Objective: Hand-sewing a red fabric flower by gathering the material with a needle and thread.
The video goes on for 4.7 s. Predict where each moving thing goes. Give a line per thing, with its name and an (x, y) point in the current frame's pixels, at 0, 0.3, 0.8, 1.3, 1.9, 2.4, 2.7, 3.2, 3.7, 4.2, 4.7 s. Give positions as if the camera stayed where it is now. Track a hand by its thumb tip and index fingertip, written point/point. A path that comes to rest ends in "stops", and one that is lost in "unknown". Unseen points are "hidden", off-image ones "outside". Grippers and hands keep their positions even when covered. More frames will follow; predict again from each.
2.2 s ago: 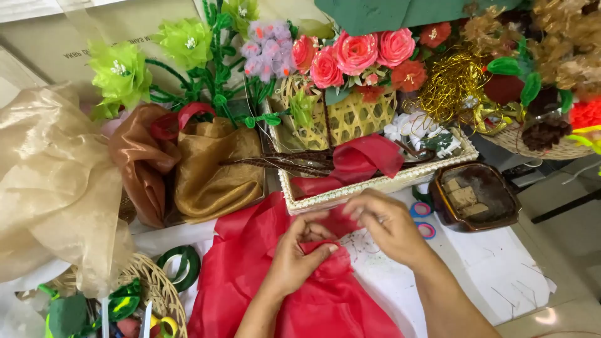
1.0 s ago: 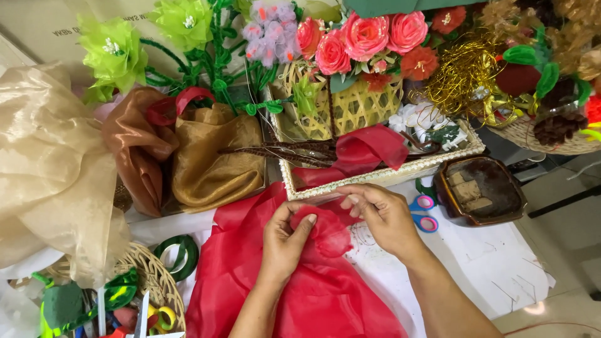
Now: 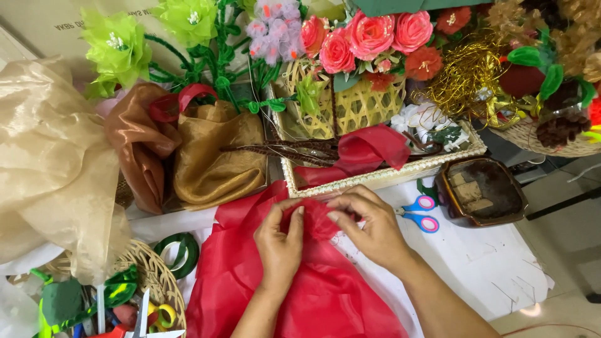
small red fabric flower piece: (316, 219) (318, 223) (320, 221) (319, 221) (327, 230) (327, 232) (327, 232) (324, 230) (325, 230) (321, 231) (320, 229)
sewing needle with red thread: (328, 208) (323, 215) (335, 208) (354, 196) (329, 209) (327, 214) stops
left hand: (297, 209)/(300, 202) (306, 211)/(310, 203) (299, 208)/(303, 211) (299, 208)/(304, 209) (311, 212)/(314, 211) (314, 213)/(318, 213) (313, 213)/(317, 212) (315, 213)/(317, 212) (313, 214)/(317, 215) (308, 210)/(310, 217) (306, 210)/(308, 218)
right hand: (331, 213)/(329, 207) (329, 216)/(330, 218) (341, 207)/(339, 208) (363, 197)/(348, 192) (339, 210)/(332, 207) (335, 219)/(328, 213) (336, 219)/(327, 213) (336, 212)/(325, 209) (330, 213)/(319, 208) (330, 218)/(322, 212) (330, 216)/(322, 213)

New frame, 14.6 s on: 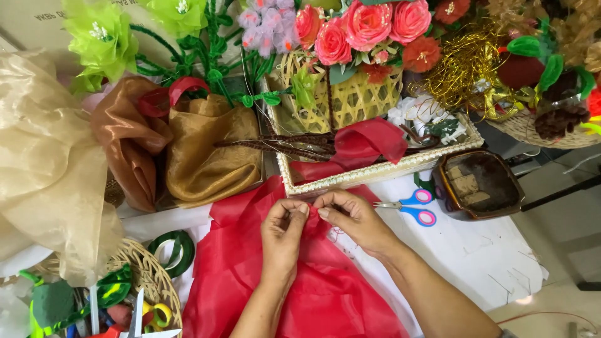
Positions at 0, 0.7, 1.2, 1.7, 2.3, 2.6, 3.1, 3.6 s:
sewing needle with red thread: (315, 207) (316, 204) (315, 205) (316, 205) (315, 207) (318, 205) (323, 195) (323, 213)
left hand: (306, 208)/(307, 209) (306, 208)/(307, 210) (308, 209)/(305, 210) (310, 209)/(307, 210) (303, 206)/(303, 206) (315, 211)/(313, 213) (310, 208)/(314, 205) (322, 220)/(322, 222)
right hand: (320, 212)/(314, 208) (321, 205)/(316, 204) (320, 207)/(317, 207) (319, 209)/(318, 205) (320, 211)/(315, 206) (321, 208)/(328, 201) (330, 198)/(325, 194) (328, 205)/(324, 210)

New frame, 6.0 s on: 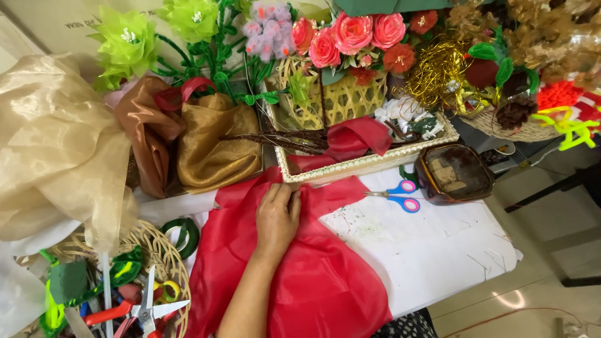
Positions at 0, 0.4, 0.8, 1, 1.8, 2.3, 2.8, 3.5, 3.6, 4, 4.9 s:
sewing needle with red thread: hidden hidden (344, 157) (310, 181) (323, 183) (324, 187) (335, 173) (326, 185) (327, 185) (315, 190) (318, 185)
left hand: (297, 193)/(297, 192) (294, 190)/(298, 186) (289, 192)/(293, 184) (294, 191)/(295, 180) (311, 201)/(302, 178) (305, 199)/(303, 187) (308, 196)/(297, 179) (318, 204)/(309, 188) (316, 201)/(308, 188) (306, 195)/(308, 195) (313, 200)/(310, 187)

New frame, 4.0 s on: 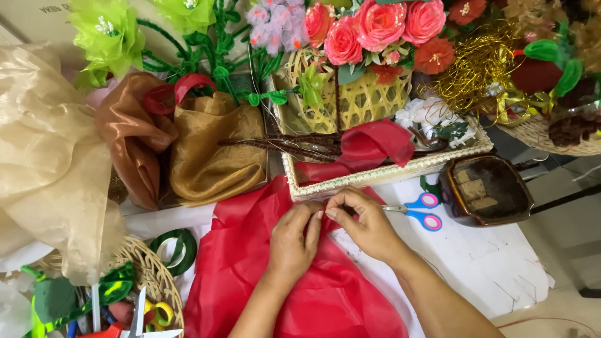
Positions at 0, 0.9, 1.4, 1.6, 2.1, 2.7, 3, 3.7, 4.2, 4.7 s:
small red fabric flower piece: (322, 221) (321, 219) (312, 215) (316, 218) (328, 216) (318, 216) (313, 218) (299, 217) stops
sewing needle with red thread: (328, 208) (332, 203) (334, 193) (336, 197) (339, 184) (337, 190) (334, 197) (325, 210) stops
left hand: (318, 214)/(320, 214) (325, 220)/(323, 204) (310, 218)/(307, 207) (324, 220)/(315, 200) (331, 219)/(324, 207) (314, 213)/(314, 198) (318, 219)/(312, 197) (317, 214)/(309, 199) (322, 218)/(310, 210) (315, 211)/(314, 207)
right hand: (330, 208)/(331, 214) (332, 205)/(333, 209) (333, 208)/(332, 211) (340, 202)/(339, 205) (348, 196)/(347, 196) (340, 201)/(339, 202) (337, 203)/(336, 207) (330, 209)/(330, 213) (328, 212)/(327, 214) (334, 207)/(333, 211)

